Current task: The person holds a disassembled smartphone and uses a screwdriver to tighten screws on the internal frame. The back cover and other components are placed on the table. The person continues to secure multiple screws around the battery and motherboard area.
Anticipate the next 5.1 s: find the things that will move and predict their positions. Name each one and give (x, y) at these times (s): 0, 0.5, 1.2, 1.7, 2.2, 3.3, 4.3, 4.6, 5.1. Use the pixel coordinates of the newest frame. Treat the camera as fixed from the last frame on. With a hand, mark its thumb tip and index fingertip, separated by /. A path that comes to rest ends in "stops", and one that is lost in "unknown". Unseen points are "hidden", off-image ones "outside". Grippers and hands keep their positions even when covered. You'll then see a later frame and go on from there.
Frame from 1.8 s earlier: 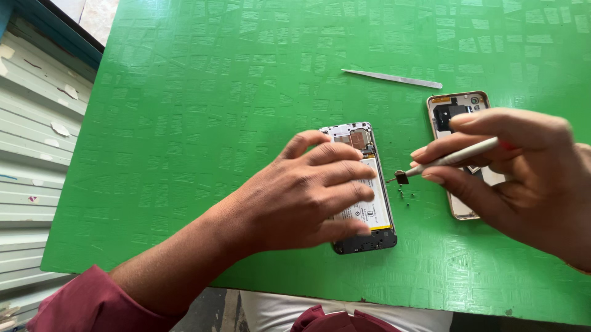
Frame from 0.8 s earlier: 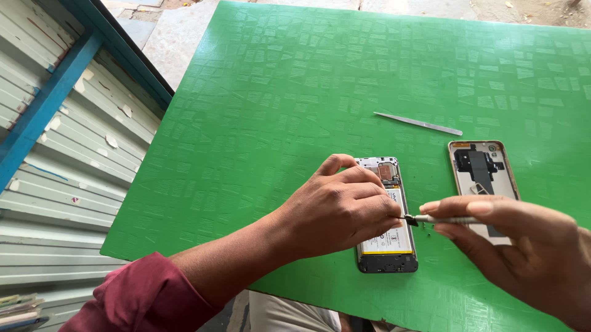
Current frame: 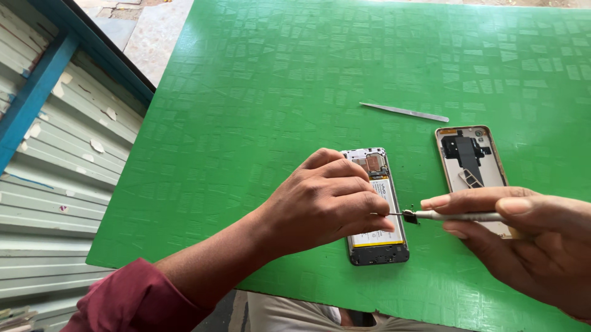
silver screwdriver with red cap: (462, 217) (457, 228) (448, 230) (455, 225) (401, 236) (377, 245) (373, 228) (366, 232) (362, 243)
left hand: (392, 231)/(380, 211) (391, 237)/(380, 217) (388, 231)/(377, 215) (382, 212)/(371, 203) (358, 221)/(380, 192) (353, 213)/(375, 184) (363, 229)/(370, 161) stops
right hand: (506, 206)/(454, 213) (486, 227)/(445, 220) (484, 236)/(444, 223) (471, 224)/(444, 219) (399, 252)/(399, 211) (393, 257)/(378, 235) (367, 248)/(349, 212) (375, 253)/(357, 213) (367, 261)/(356, 218)

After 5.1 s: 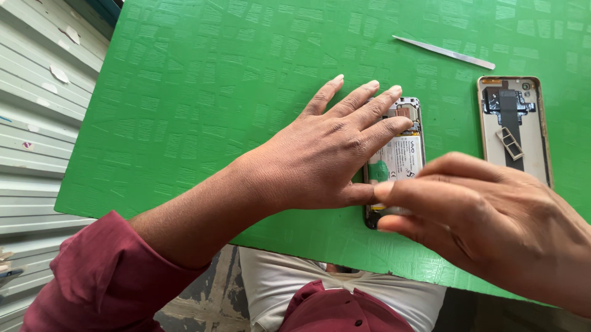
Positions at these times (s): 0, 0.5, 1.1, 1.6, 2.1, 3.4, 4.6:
silver screwdriver with red cap: (392, 210) hidden hidden (446, 196) (548, 138) (512, 149) (526, 212)
opened smartphone with exposed battery: (394, 162) (393, 162) (394, 161) (393, 164) (398, 169) (401, 165) (414, 150)
left hand: (388, 193)/(406, 116) (384, 195)/(404, 117) (381, 194)/(405, 116) (387, 200)/(405, 116) (394, 194)/(402, 123) (384, 243)/(419, 152) (424, 194)/(433, 180)
right hand: (394, 231)/(391, 182) (395, 238)/(373, 210) (395, 236)/(375, 204) (436, 220)/(427, 167) (526, 151)/(585, 84) (512, 155)/(540, 91) (538, 207)/(513, 172)

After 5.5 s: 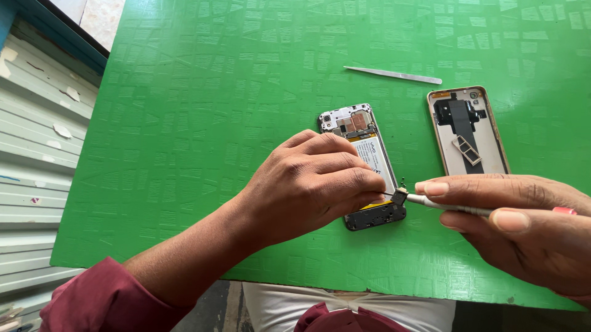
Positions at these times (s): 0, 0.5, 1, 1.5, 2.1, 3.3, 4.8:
silver screwdriver with red cap: (466, 208) (448, 201) (436, 205) (407, 220) (400, 231) hidden hidden
opened smartphone with exposed battery: (362, 166) (362, 166) (363, 174) (364, 180) (362, 180) (361, 180) (369, 175)
left hand: (376, 202)/(377, 185) (376, 198)/(375, 185) (354, 207)/(361, 152) (357, 216)/(368, 160) (355, 215)/(366, 159) (348, 213)/(364, 156) (357, 212)/(377, 161)
right hand: (506, 219)/(459, 203) (483, 204)/(435, 195) (432, 220)/(426, 180) (404, 235)/(407, 189) (411, 246)/(405, 209) (355, 250)/(336, 217) (381, 260)/(357, 231)

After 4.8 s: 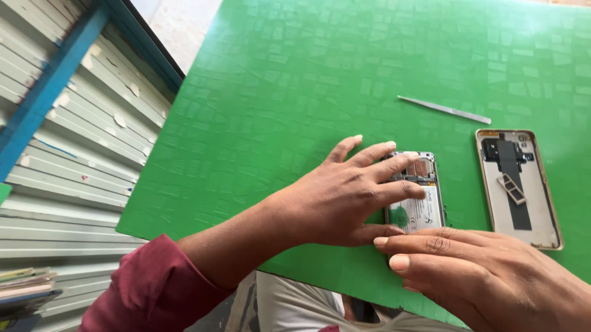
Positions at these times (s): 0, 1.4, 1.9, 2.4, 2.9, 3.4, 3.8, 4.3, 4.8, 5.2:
silver screwdriver with red cap: hidden (522, 189) (501, 186) (506, 180) (503, 177) (505, 177) (536, 204) (509, 223) (492, 228) (489, 226)
opened smartphone with exposed battery: (415, 205) (408, 208) (406, 205) stops
left hand: (396, 239)/(422, 194) (395, 230)/(414, 188) (401, 217)/(409, 193) (421, 233)/(430, 205) (419, 216)/(427, 201) (417, 206)/(426, 199) (414, 205)/(426, 192) (415, 211)/(417, 198) stops
right hand: (418, 289)/(400, 256) (498, 194)/(535, 143) (478, 191)/(512, 145) (505, 177)/(536, 142) (502, 177)/(530, 145) (500, 180)/(539, 123) (513, 207)/(555, 157) (546, 220)/(484, 217) (541, 222)/(471, 215) (535, 222)/(472, 215)

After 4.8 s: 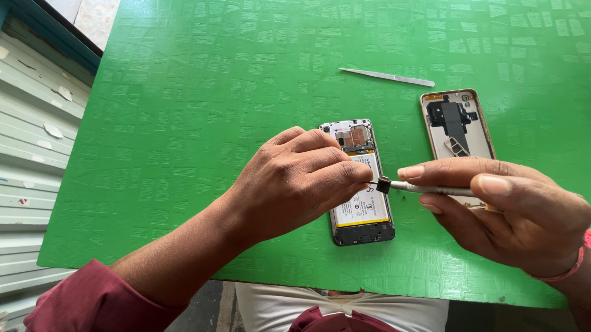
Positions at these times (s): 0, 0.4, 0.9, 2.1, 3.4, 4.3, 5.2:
silver screwdriver with red cap: (445, 190) (443, 188) (436, 192) (455, 174) (441, 181) (440, 200) (399, 223)
left hand: (363, 189)/(365, 176) (361, 187)/(362, 175) (361, 182)/(355, 170) (361, 190)/(360, 177) (361, 194)/(358, 181) (351, 178)/(346, 173) (353, 181)/(346, 175)
right hand: (488, 178)/(425, 180) (483, 179)/(426, 179) (463, 192)/(421, 181) (434, 188)/(418, 166) (425, 192)/(428, 175) (435, 194)/(417, 193) (399, 236)/(393, 195)

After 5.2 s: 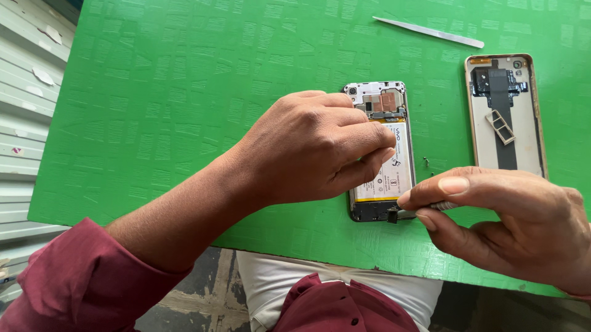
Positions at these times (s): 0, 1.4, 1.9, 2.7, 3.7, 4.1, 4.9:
silver screwdriver with red cap: (436, 207) hidden hidden (400, 219) (539, 113) (522, 128) (500, 151)
left hand: (387, 155)/(378, 146) (378, 183)/(391, 120) (381, 184)/(392, 120) (380, 182)/(394, 117) stops
right hand: (429, 219)/(438, 175) (387, 245)/(382, 196) (386, 241)/(375, 194) (406, 242)/(409, 189) (514, 133)/(586, 46) (497, 138)/(537, 65) (485, 166)/(526, 90)

